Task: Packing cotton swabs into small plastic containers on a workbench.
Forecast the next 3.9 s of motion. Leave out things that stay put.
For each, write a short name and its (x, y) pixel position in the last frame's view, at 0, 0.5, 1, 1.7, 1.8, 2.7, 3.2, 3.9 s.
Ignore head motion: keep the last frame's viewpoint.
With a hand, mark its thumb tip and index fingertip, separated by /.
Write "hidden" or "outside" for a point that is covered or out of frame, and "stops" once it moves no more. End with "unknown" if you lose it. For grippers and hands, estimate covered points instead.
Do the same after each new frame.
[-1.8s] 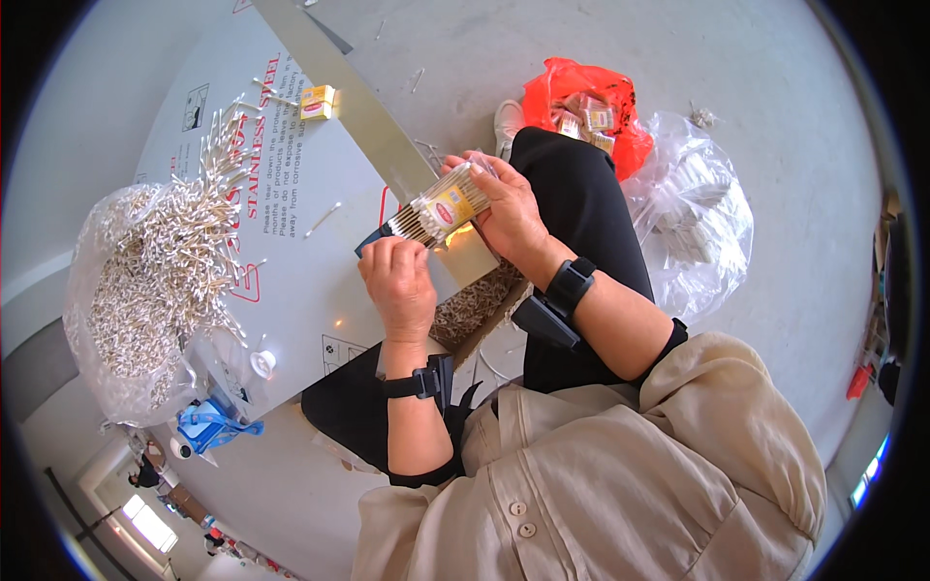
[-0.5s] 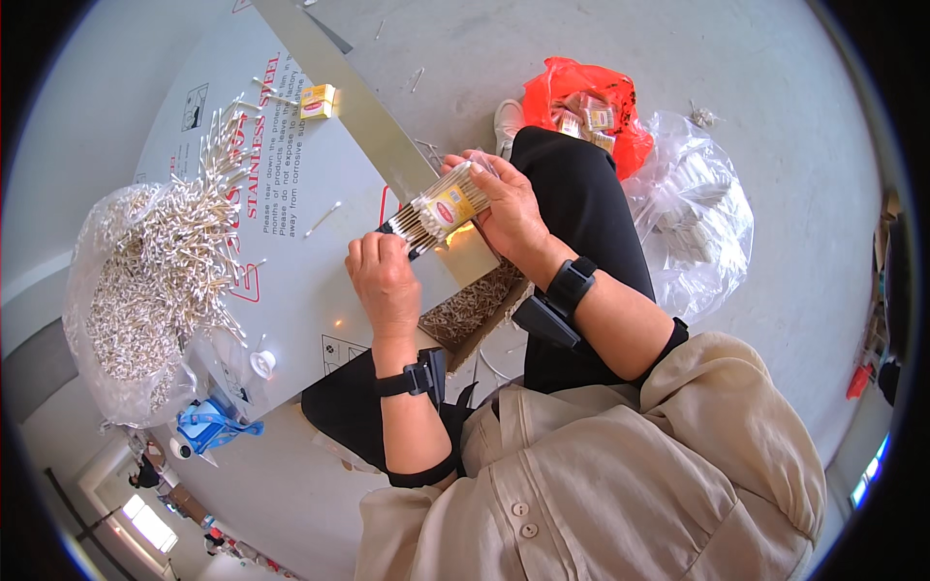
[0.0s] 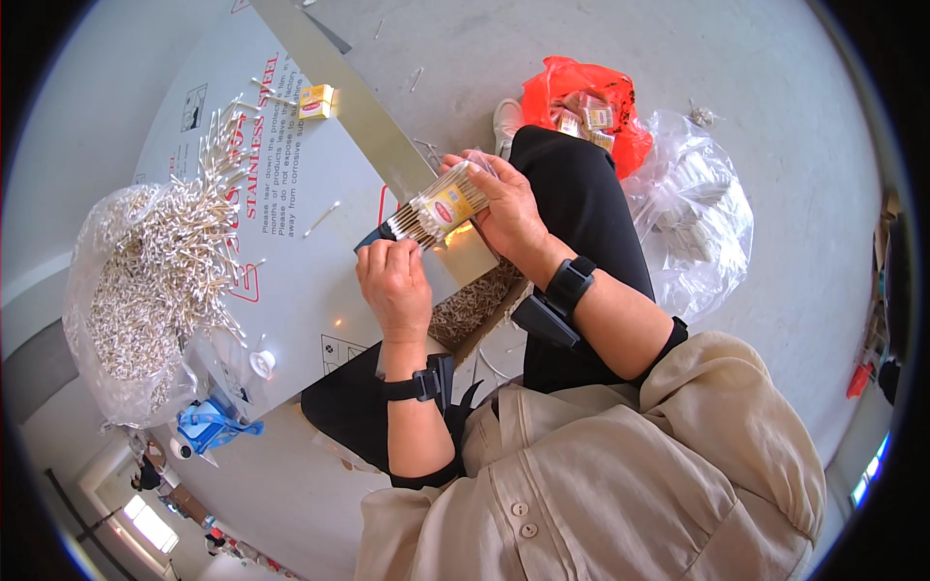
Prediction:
left hand: (417, 251)/(413, 246) (413, 255)/(408, 254) (391, 242)/(359, 218) (387, 236)/(359, 213) (384, 237)/(358, 215) (382, 235)/(364, 211) (384, 214)/(375, 189) (406, 233)/(392, 211)
right hand: (470, 163)/(461, 154) (470, 162)/(462, 153) (470, 167)/(466, 153) (460, 179)/(465, 157) (459, 180)/(464, 157) (492, 148)/(468, 136) (484, 145)/(451, 142) (488, 139)/(446, 136)

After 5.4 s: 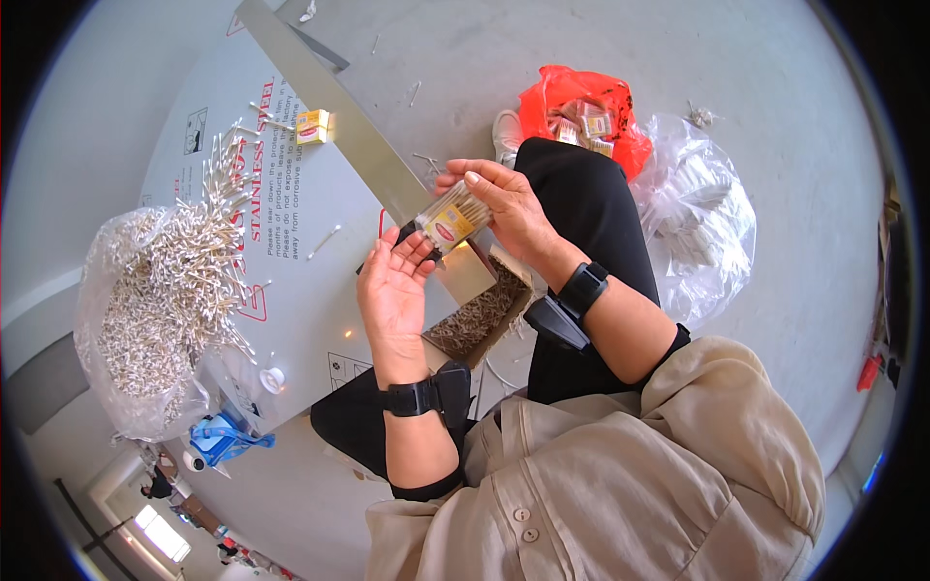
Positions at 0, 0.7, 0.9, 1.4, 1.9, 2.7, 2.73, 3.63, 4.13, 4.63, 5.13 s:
left hand: (373, 240)/(395, 229) (386, 233)/(406, 225) (385, 234)/(405, 224) (371, 233)/(392, 220) (373, 235)/(401, 218) (377, 233)/(403, 219) (377, 234)/(399, 219) (374, 235)/(410, 222) (383, 236)/(404, 224) (402, 232)/(413, 220) (409, 229)/(409, 218)
right hand: (467, 171)/(446, 169) (463, 175)/(439, 179) (463, 175)/(439, 177) (465, 172)/(438, 174) (464, 170)/(441, 169) (465, 182)/(455, 167) (468, 181)/(458, 165) (482, 157)/(452, 155) (480, 159)/(452, 161) (482, 159)/(456, 160) (467, 177)/(450, 175)

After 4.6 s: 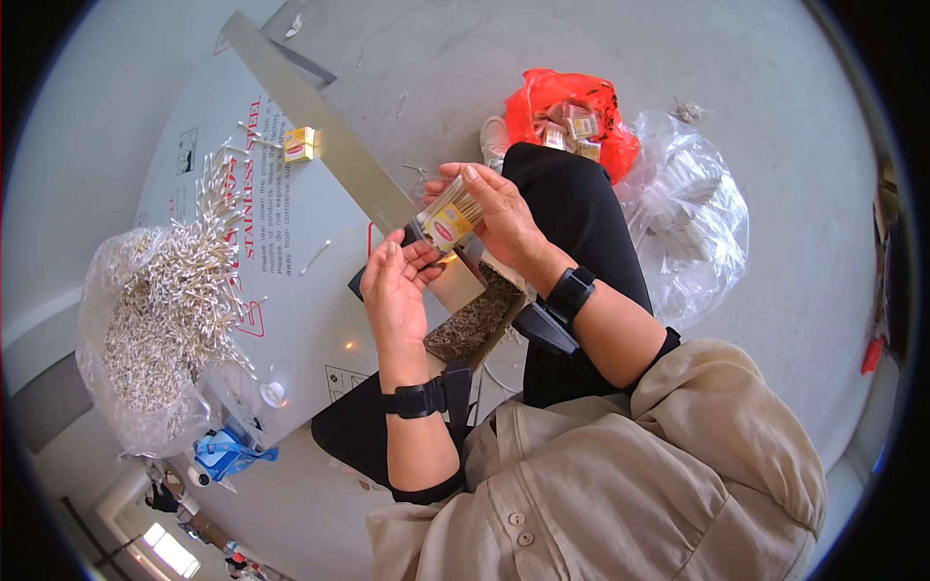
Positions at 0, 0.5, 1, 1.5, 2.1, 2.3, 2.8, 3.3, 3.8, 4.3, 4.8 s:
clear packet of cotton swabs with yellow label: (450, 216) (443, 224) (446, 221) (477, 182) (479, 248) (457, 281) (450, 336) (447, 349) (451, 353) (446, 354) (451, 343)
left hand: (392, 243)/(402, 231) (398, 240)/(399, 229) (399, 241)/(393, 229) (455, 215)/(434, 197) (463, 294)/(461, 262) (416, 284)/(398, 259) (445, 331)/(438, 318) (439, 333)/(433, 315) (445, 340)/(434, 312) (416, 334)/(417, 316) (438, 382)/(436, 367)
right hand: (466, 168)/(442, 169) (452, 186)/(436, 185) (465, 172)/(432, 186) (471, 182)/(464, 165) (472, 228)/(458, 229) (448, 273)/(438, 267) (452, 351)/(442, 337) (451, 364)/(440, 351) (454, 365)/(445, 352) (449, 355)/(441, 350) (451, 321)/(441, 325)

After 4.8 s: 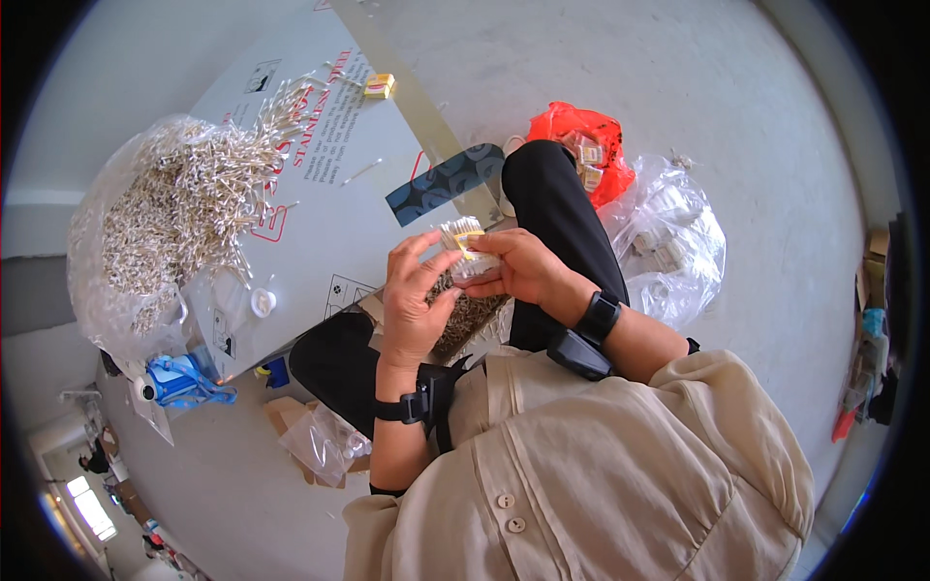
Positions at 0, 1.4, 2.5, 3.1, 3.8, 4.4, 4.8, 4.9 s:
clear packet of cotton swabs with yellow label: (469, 251) (430, 216) (416, 216) (421, 218) (425, 221) (424, 221) stops
left hand: (450, 286)/(459, 255) (417, 225)/(412, 226) (414, 223)/(409, 217) (412, 234)/(412, 210) (415, 228)/(414, 221) (414, 229)/(406, 231) (422, 234)/(414, 228) (424, 236)/(416, 232)
right hand: (472, 236)/(459, 247) (429, 197)/(432, 196) (425, 215)/(428, 212) (434, 211)/(430, 205) (438, 216)/(436, 212) (436, 222)/(441, 220) stops

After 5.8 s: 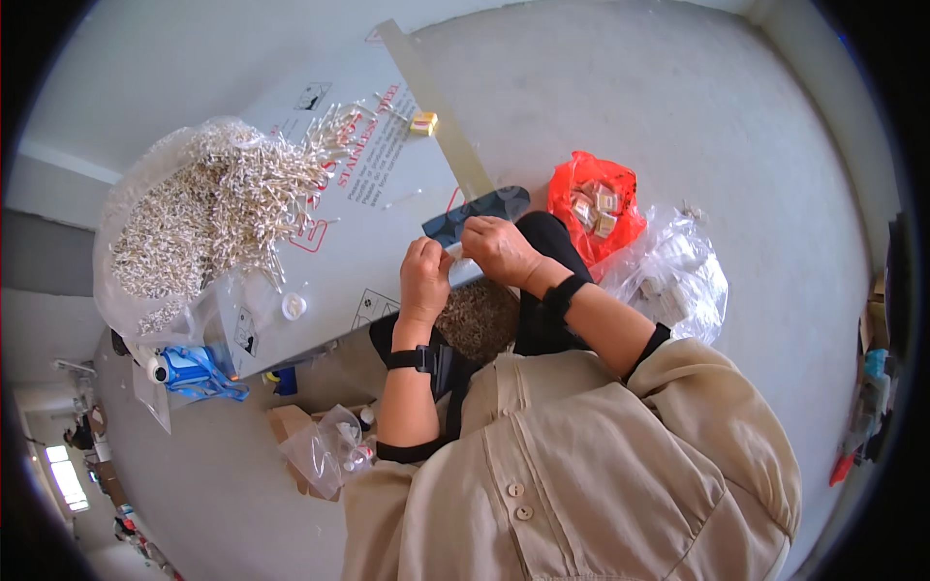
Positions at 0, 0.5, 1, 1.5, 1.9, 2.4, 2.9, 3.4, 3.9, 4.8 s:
clear packet of cotton swabs with yellow label: (455, 256) (453, 264) (451, 261) (451, 264) (449, 270) (461, 309) (453, 264) stops
left hand: (448, 257)/(441, 261) (441, 269)/(438, 269) (442, 264)/(440, 256) (439, 266)/(440, 265) (434, 275)/(430, 275) (438, 299)/(435, 293) (440, 257)/(433, 238) (451, 261)/(451, 246) (449, 262)/(452, 254) (442, 262)/(440, 261)
right hand: (467, 260)/(474, 257) (466, 265)/(474, 259) (466, 264)/(475, 255) (463, 262)/(473, 254) (461, 267)/(454, 256) (469, 281)/(475, 278) (463, 248)/(466, 248) (465, 255)/(463, 244) (457, 262)/(457, 257) (458, 251)/(460, 249)

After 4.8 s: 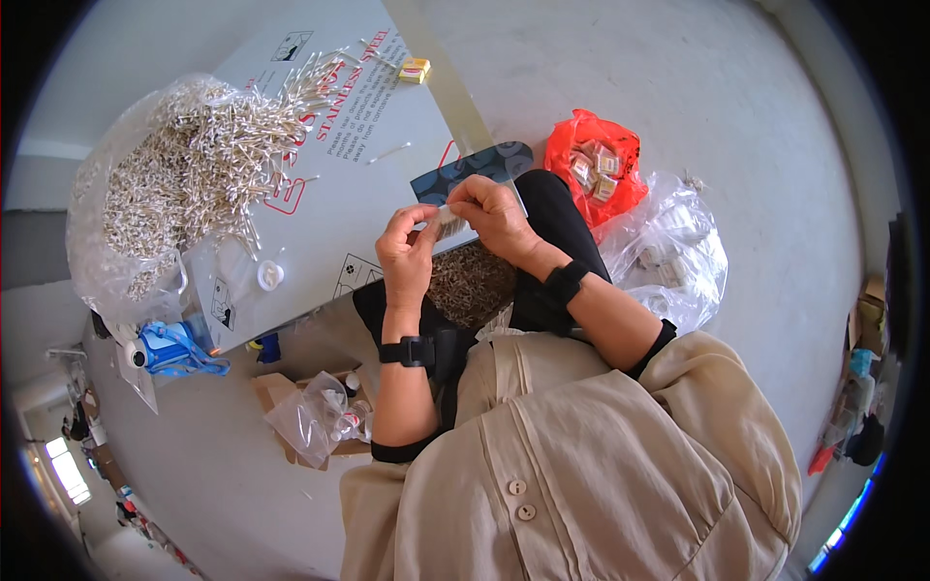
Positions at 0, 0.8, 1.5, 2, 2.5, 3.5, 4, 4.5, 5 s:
clear packet of cotton swabs with yellow label: (449, 222) (444, 253) (434, 255) (464, 268) (457, 271) (464, 275) (476, 283) stops
left hand: (436, 219)/(433, 217) (437, 244)/(430, 243) (394, 266)/(393, 260) (436, 274)/(432, 256) (463, 282)/(460, 256) (465, 294)/(470, 266) (468, 324)/(483, 277) (453, 309)/(472, 273) (492, 308)/(487, 276)
right hand: (453, 207)/(455, 205) (457, 241)/(461, 230) (532, 215)/(533, 204) (468, 290)/(444, 265) (465, 281)/(445, 249) (462, 277)/(448, 241) (467, 270)/(457, 242) stops

